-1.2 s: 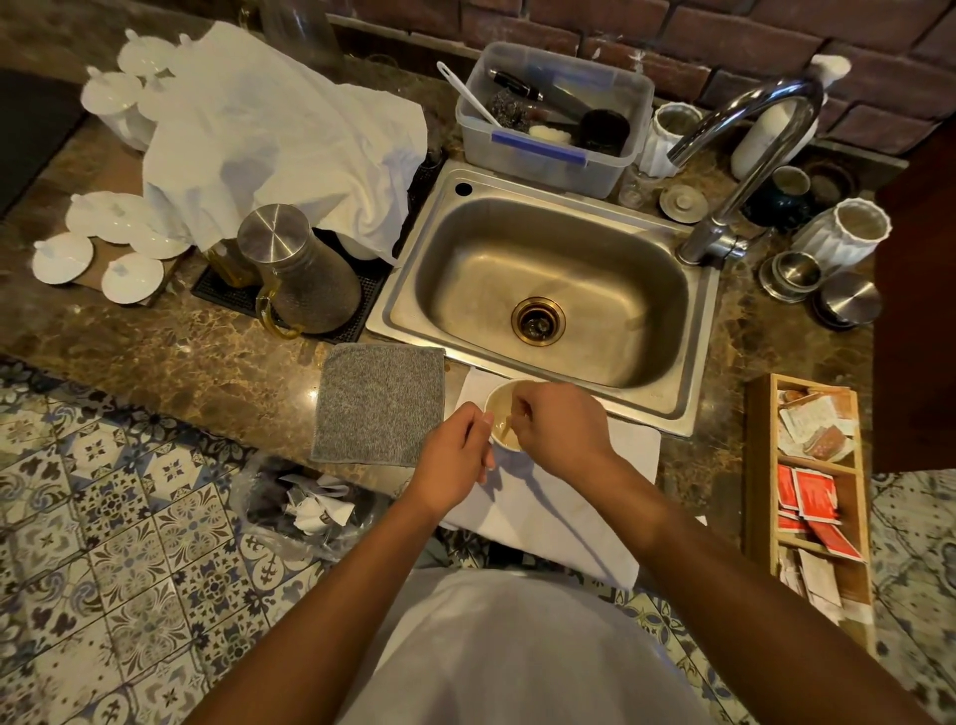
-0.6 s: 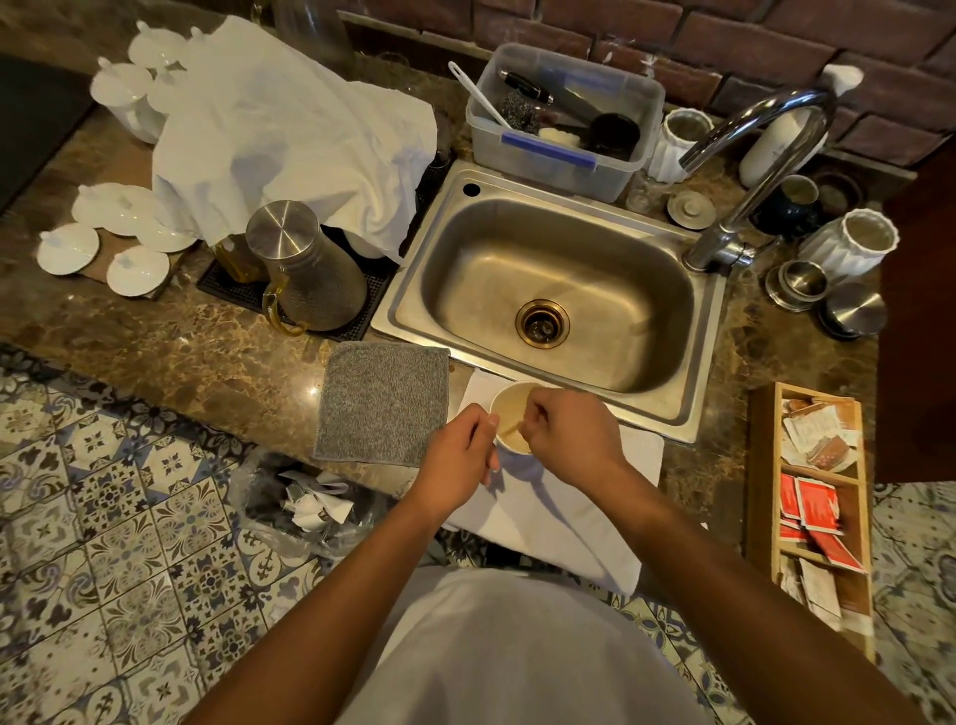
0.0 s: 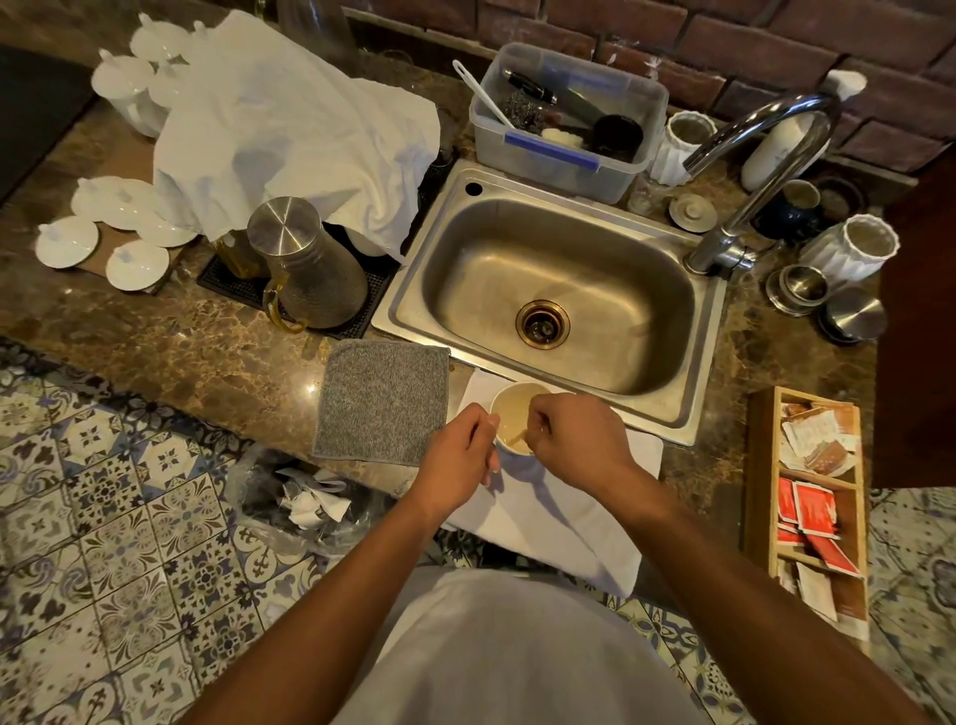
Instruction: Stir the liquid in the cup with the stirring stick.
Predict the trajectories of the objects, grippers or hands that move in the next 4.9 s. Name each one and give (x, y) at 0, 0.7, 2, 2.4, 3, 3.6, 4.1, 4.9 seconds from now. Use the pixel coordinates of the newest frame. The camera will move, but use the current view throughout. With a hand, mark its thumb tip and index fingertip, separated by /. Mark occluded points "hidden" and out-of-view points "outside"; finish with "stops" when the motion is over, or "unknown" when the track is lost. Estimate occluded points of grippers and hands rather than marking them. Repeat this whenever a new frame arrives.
wooden stirring stick: (518, 438) (510, 426) (507, 424) (522, 424) (546, 423) (642, 470) (631, 483) (621, 480)
right hand: (533, 420)/(533, 429) (526, 411)/(528, 417) (522, 414)/(524, 407) (537, 412)/(538, 384) (568, 398)/(576, 403) (709, 491)/(698, 507) (635, 537)/(629, 547) (616, 523)/(611, 550)

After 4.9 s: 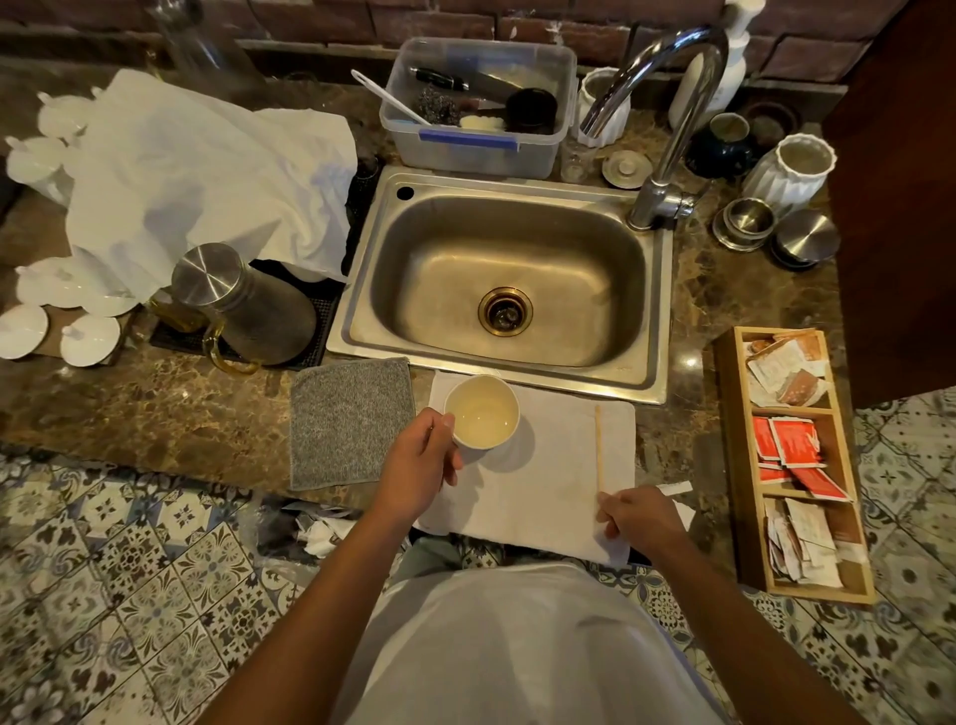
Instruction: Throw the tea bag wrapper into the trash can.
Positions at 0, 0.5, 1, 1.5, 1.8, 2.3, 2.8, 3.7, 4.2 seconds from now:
white square tea bag wrapper: (683, 514) (683, 514) (683, 514) (683, 514) (675, 520) (675, 523) (722, 472) (466, 380) (258, 519)
thin torn white wrapper strip: (674, 487) (674, 487) (674, 487) hidden hidden hidden (685, 425) (350, 423) (157, 603)
left hand: (448, 418)/(451, 446) (440, 430)/(467, 467) (610, 457)/(613, 453) (684, 482)/(675, 454) (672, 489)/(666, 472) (655, 487)/(657, 482) (669, 431)/(663, 434) (359, 438)/(364, 453) (172, 604)/(179, 613)
right hand: (600, 495)/(598, 523) (634, 479)/(631, 502) (684, 519)/(702, 517) (674, 528)/(705, 533) (675, 530)/(700, 532) (680, 536)/(687, 543) (723, 490)/(722, 512) (474, 404)/(486, 424) (270, 539)/(299, 569)

